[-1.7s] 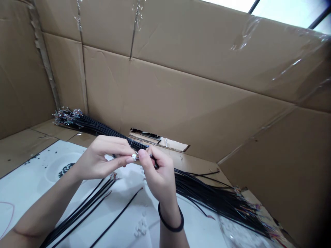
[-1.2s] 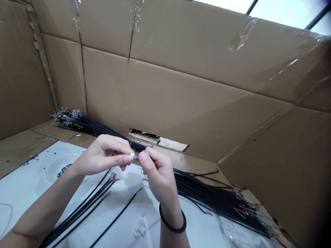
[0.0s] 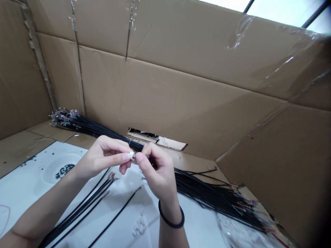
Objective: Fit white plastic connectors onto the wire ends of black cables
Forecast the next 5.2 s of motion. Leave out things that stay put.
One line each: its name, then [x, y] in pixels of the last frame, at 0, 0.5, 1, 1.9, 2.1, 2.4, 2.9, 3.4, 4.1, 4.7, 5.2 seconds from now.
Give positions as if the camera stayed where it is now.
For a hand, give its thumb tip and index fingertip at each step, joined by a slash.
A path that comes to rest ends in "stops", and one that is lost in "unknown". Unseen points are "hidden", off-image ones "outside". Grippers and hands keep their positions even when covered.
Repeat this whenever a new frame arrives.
black cable with colored wire ends: [189, 197] [189, 199] [191, 208] [191, 217] [191, 217] [191, 218] [192, 217] [194, 219] [193, 219] [192, 215] [191, 215]
left hand: [133, 156]/[130, 170] [129, 154]/[128, 168] [130, 154]/[123, 169] [130, 157]/[127, 170] [129, 157]/[128, 169] [129, 158]/[129, 169] [131, 158]/[132, 167] [131, 158]/[132, 168] [133, 156]/[134, 166] stops
right hand: [137, 154]/[146, 165] [138, 157]/[137, 157] [144, 157]/[137, 156] [143, 159]/[136, 159] [142, 159]/[136, 159] [143, 159]/[136, 159] [143, 161]/[137, 160] [143, 159]/[138, 159] [141, 158]/[136, 160] [139, 157]/[134, 161] [139, 157]/[134, 162]

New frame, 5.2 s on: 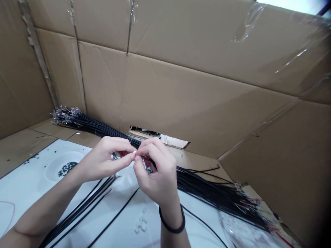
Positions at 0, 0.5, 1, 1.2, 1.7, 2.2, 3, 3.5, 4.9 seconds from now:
small white plastic connector: [134, 153] [135, 154] [130, 146] [129, 146] [127, 146] [127, 146] [130, 145] [133, 147] [130, 152]
black cable with colored wire ends: [195, 216] [194, 215] [196, 216] [196, 213] [196, 208] [196, 209] [196, 210] [194, 207] [196, 207]
left hand: [135, 154]/[134, 163] [137, 155]/[128, 165] [130, 149]/[131, 156] [129, 147]/[131, 154] [128, 147]/[130, 153] [129, 149]/[130, 154] [131, 146]/[132, 152] [132, 148]/[136, 152] [128, 150]/[132, 161]
right hand: [141, 155]/[136, 161] [148, 154]/[137, 157] [143, 151]/[142, 157] [141, 151]/[143, 166] [139, 153]/[138, 166] [138, 153]/[138, 166] [136, 152]/[140, 166] [131, 156]/[134, 168] [136, 158]/[138, 175]

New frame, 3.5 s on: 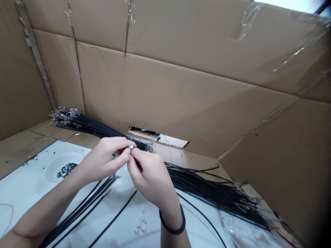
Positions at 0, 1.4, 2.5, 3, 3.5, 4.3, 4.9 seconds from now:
small white plastic connector: [131, 147] [128, 152] [125, 154] [125, 152] [125, 152] [128, 152] [132, 149]
black cable with colored wire ends: [193, 207] [195, 207] [194, 202] [194, 199] [192, 198] [191, 200] [190, 191]
left hand: [130, 148]/[135, 152] [126, 151]/[130, 161] [125, 156]/[129, 158] [124, 154]/[129, 157] [123, 153]/[124, 162] [126, 152]/[130, 160] [131, 151]/[133, 159]
right hand: [130, 157]/[133, 168] [134, 158]/[136, 175] [134, 159]/[137, 176] [132, 161]/[134, 176] [128, 161]/[133, 177] [131, 158]/[138, 176] [136, 151]/[143, 168]

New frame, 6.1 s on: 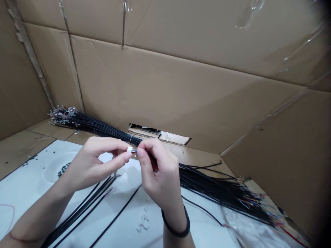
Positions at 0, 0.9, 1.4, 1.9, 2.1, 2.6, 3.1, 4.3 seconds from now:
small white plastic connector: [130, 149] [126, 150] [123, 150] [121, 151] [122, 152] [122, 153] stops
black cable with colored wire ends: [194, 204] [195, 202] [194, 200] [194, 194] [194, 193] [194, 191] [194, 192] [195, 197]
left hand: [129, 153]/[129, 160] [125, 152]/[125, 162] [120, 150]/[124, 158] [118, 152]/[123, 153] [119, 153]/[126, 151] [120, 154]/[126, 151] [119, 156]/[126, 152] [123, 157]/[126, 156]
right hand: [141, 150]/[138, 156] [137, 156]/[129, 161] [133, 158]/[126, 163] [131, 161]/[128, 164] [135, 159]/[130, 164] [135, 160]/[128, 164] [133, 162]/[128, 165] [134, 162]/[128, 167]

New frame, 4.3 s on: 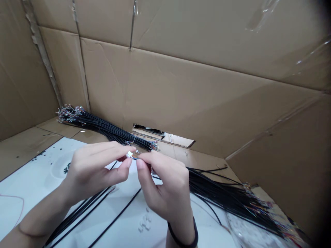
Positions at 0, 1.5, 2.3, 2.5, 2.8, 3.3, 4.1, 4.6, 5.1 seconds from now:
small white plastic connector: [129, 154] [136, 156] [139, 156] [139, 156] [139, 156] [140, 153] [129, 145] stops
black cable with colored wire ends: [201, 198] [210, 213] [214, 217] [214, 217] [213, 217] [209, 215] [205, 221] [204, 216] [207, 227]
left hand: [129, 156]/[133, 156] [136, 156]/[138, 171] [139, 158]/[136, 175] [139, 158]/[136, 176] [139, 157]/[137, 175] [141, 154]/[137, 174] [127, 148]/[133, 143] [124, 147]/[131, 146] [127, 147]/[132, 150]
right hand: [140, 161]/[134, 166] [152, 159]/[148, 171] [152, 159]/[149, 170] [151, 159]/[149, 170] [151, 159]/[148, 168] [150, 155]/[145, 159] [143, 156]/[137, 161] [142, 158]/[136, 164] [144, 156]/[137, 160]

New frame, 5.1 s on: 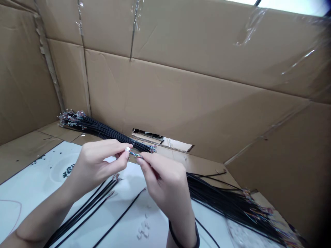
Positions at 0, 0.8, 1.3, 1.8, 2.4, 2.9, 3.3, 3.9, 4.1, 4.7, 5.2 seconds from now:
small white plastic connector: [128, 149] [131, 150] [140, 139] [140, 139] [139, 141] [138, 141] [137, 142] [136, 142] [134, 143] [131, 145] [128, 146]
black cable with colored wire ends: [201, 226] [202, 224] [200, 225] [200, 222] [199, 221] [200, 221] [200, 221] [200, 218] [200, 219] [199, 213] [199, 203]
left hand: [126, 150]/[131, 153] [132, 154]/[137, 150] [135, 163]/[148, 150] [134, 162]/[145, 148] [134, 161]/[142, 148] [134, 162]/[143, 148] [134, 164]/[142, 148] [132, 161]/[138, 159] [127, 151]/[131, 142] [125, 146]/[128, 152] [128, 145]/[134, 152]
right hand: [142, 159]/[136, 163] [144, 155]/[138, 162] [153, 151]/[145, 151] [153, 152]/[145, 153] [152, 152]/[145, 153] [151, 152]/[145, 154] [150, 152]/[144, 155] [149, 153]/[142, 154] [147, 154]/[140, 155] [143, 156]/[137, 155] [138, 159]/[133, 161]

